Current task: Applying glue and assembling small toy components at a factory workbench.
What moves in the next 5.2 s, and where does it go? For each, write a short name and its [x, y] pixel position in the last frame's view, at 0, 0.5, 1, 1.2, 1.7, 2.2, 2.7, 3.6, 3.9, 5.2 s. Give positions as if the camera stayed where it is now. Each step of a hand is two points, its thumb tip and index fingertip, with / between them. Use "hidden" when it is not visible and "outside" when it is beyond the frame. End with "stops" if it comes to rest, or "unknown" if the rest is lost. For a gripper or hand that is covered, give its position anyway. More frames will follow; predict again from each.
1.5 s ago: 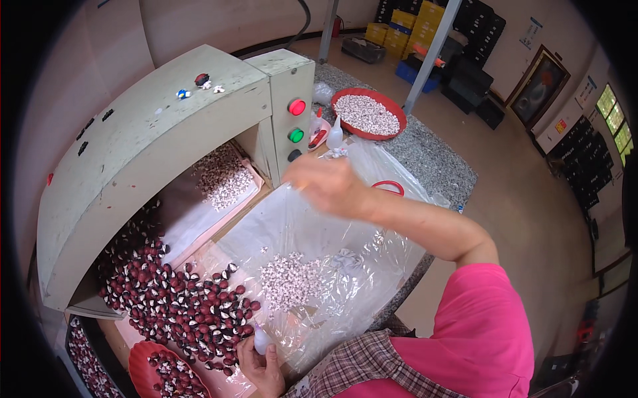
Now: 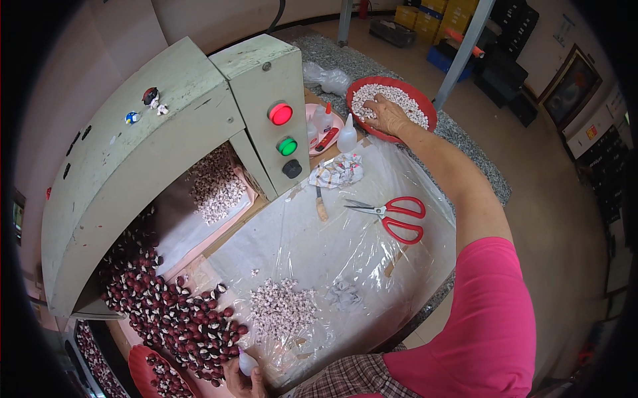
translucent glue bottle with purple nozzle: [247, 363] [250, 361] [252, 357] [254, 356] [261, 358] [263, 359] [263, 359] [251, 359] stops
handful of small white toy parts: [372, 107] [399, 96] [376, 205] [304, 254] hidden hidden hidden hidden hidden hidden
left hand: [255, 370]/[243, 359] [259, 366]/[246, 357] [261, 363]/[248, 354] [263, 362]/[249, 352] [269, 365]/[254, 354] [271, 367]/[256, 355] [271, 366]/[255, 354] [260, 365]/[248, 354] [259, 365]/[247, 356] [255, 368]/[242, 357]
right hand: [367, 120]/[366, 106] [388, 93]/[393, 89] [359, 198]/[353, 193] [284, 251]/[279, 245] [176, 158]/[182, 157] [173, 152]/[177, 143] [177, 163]/[174, 146] [273, 237]/[263, 232] [403, 125]/[412, 113] [366, 121]/[363, 109]

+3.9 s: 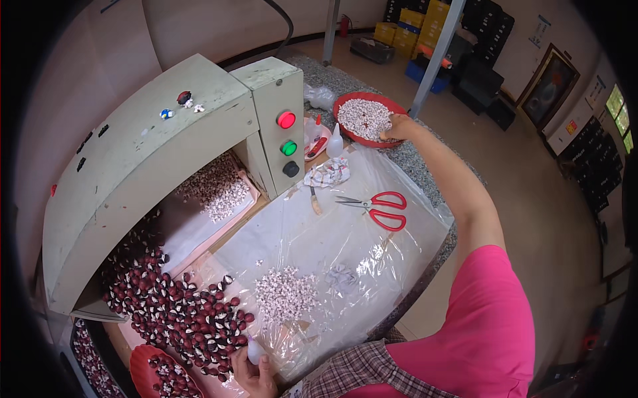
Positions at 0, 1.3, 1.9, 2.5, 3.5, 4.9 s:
handful of small white toy parts: hidden [350, 122] [383, 103] [244, 225] hidden hidden
right hand: [382, 133]/[390, 122] [349, 131]/[346, 121] [373, 97]/[373, 98] [222, 211]/[224, 214] [183, 163]/[185, 153] [201, 195]/[199, 196]

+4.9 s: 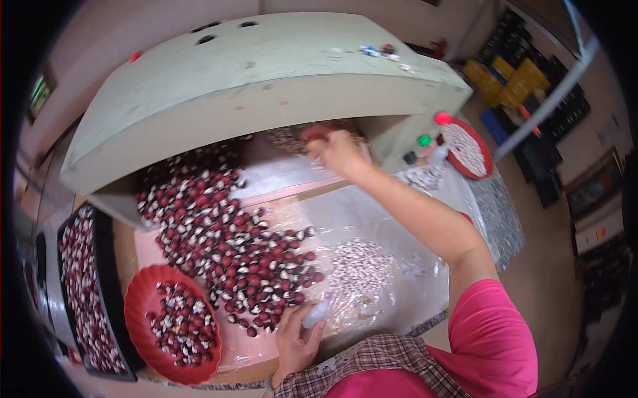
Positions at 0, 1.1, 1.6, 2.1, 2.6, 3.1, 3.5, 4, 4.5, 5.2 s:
translucent glue bottle with purple nozzle: [316, 313] [291, 320] [291, 319] [293, 318] [302, 314] [315, 309] [321, 312] stops
handful of small white toy parts: hidden hidden hidden [452, 143] [484, 145] [379, 214] hidden hidden hidden hidden
left hand: [324, 322]/[315, 306] [295, 329]/[285, 312] [297, 327]/[284, 312] [298, 326]/[288, 310] [312, 321]/[297, 308] [320, 317]/[311, 303] [326, 320]/[316, 305] stops
right hand: [319, 139]/[315, 139] [456, 134]/[462, 128] [445, 154]/[442, 139] [449, 149]/[449, 140] [478, 140]/[477, 139] [371, 191]/[360, 194] [297, 105]/[296, 106] [286, 105]/[286, 105] [287, 106]/[288, 103] [291, 104]/[292, 98]

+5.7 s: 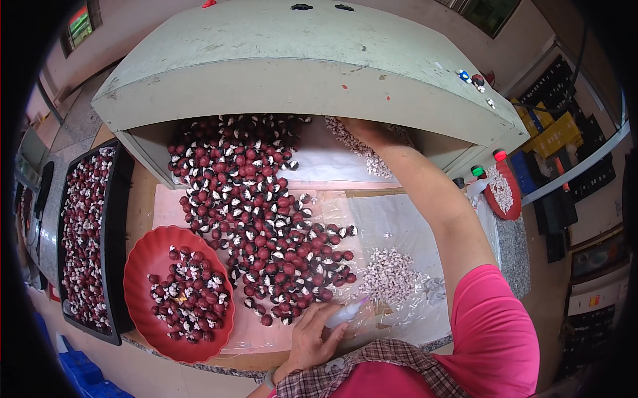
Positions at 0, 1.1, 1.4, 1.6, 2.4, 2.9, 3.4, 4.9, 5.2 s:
translucent glue bottle with purple nozzle: [343, 314] [344, 316] [343, 316] [344, 316] [341, 314] [340, 319] [355, 342] [417, 315] [420, 324]
left hand: [346, 325]/[340, 307] [347, 325]/[340, 306] [346, 324]/[340, 306] [347, 325]/[339, 307] [344, 324]/[338, 306] [341, 326]/[336, 310] [352, 349]/[338, 320] [348, 345]/[357, 325] [353, 351]/[357, 332]
right hand: [349, 99]/[351, 90] [329, 104]/[329, 91] [339, 99]/[340, 84] [330, 92]/[331, 80] [330, 124]/[329, 114] [381, 126]/[377, 122] [355, 354]/[349, 332] [424, 322]/[417, 300] [424, 328]/[420, 302]

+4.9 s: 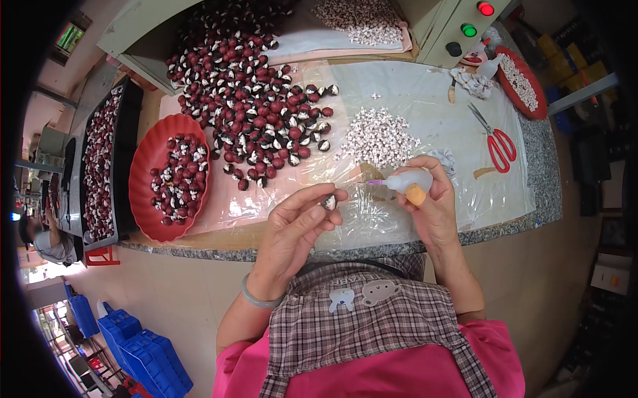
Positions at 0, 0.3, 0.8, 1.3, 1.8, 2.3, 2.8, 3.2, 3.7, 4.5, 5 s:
translucent glue bottle with purple nozzle: [409, 181] [411, 191] [410, 211] [406, 216] [406, 219] [441, 170] [416, 176] [414, 176] [418, 196] [397, 225] [392, 223]
maroon, black and white toy head: [329, 202] [333, 213] [340, 215] [342, 216] [342, 216] [336, 212] [336, 210] [336, 210] [350, 216] stops
small white toy body: hidden hidden hidden hidden hidden hidden hidden hidden [382, 205] [364, 221] [358, 221]
left hand: [317, 207]/[330, 184] [325, 218]/[333, 196] [336, 224]/[339, 202] [338, 224]/[341, 203] [339, 223]/[342, 203] [331, 219]/[335, 201] [331, 216]/[334, 198] [331, 217]/[334, 198] [346, 224]/[351, 203] [356, 231]/[357, 212] [348, 226]/[350, 206]
right hand: [415, 187]/[410, 165] [414, 193]/[412, 164] [415, 217]/[421, 168] [406, 221]/[419, 172] [397, 228]/[411, 183] [436, 174]/[439, 162] [416, 180]/[408, 161] [413, 181]/[410, 166] [389, 206]/[390, 198] [368, 226]/[373, 221] [365, 226]/[366, 211]

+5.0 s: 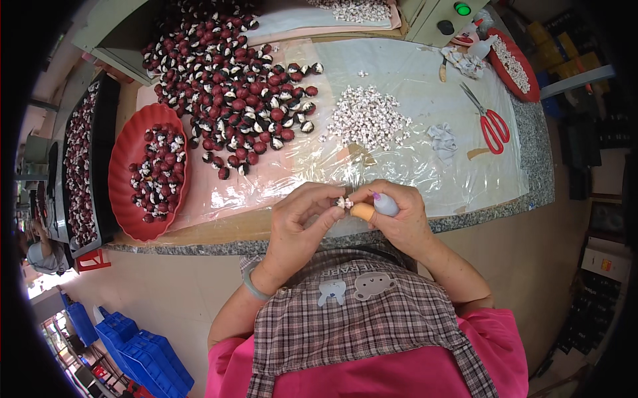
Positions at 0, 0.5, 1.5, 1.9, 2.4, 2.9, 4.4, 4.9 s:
translucent glue bottle with purple nozzle: [385, 204] [411, 190] [418, 181] [419, 192] [414, 196] [429, 187] [418, 136] [414, 167]
maroon, black and white toy head: [307, 126] [308, 103] [337, 193] [341, 194] [344, 196] [343, 195] [341, 197] [344, 191]
left hand: [338, 209]/[339, 187] [304, 133]/[318, 115] [330, 201]/[338, 177] [335, 202]/[342, 179] [338, 204]/[346, 181] [336, 199]/[346, 180] [335, 202]/[343, 184] [344, 196]/[350, 175]
right hand: [356, 208]/[356, 192] [383, 194]/[379, 180] [413, 188]/[421, 149] [413, 197]/[426, 154] [404, 202]/[417, 161] [424, 193]/[431, 162] [411, 139]/[414, 129] [387, 181]/[390, 175]

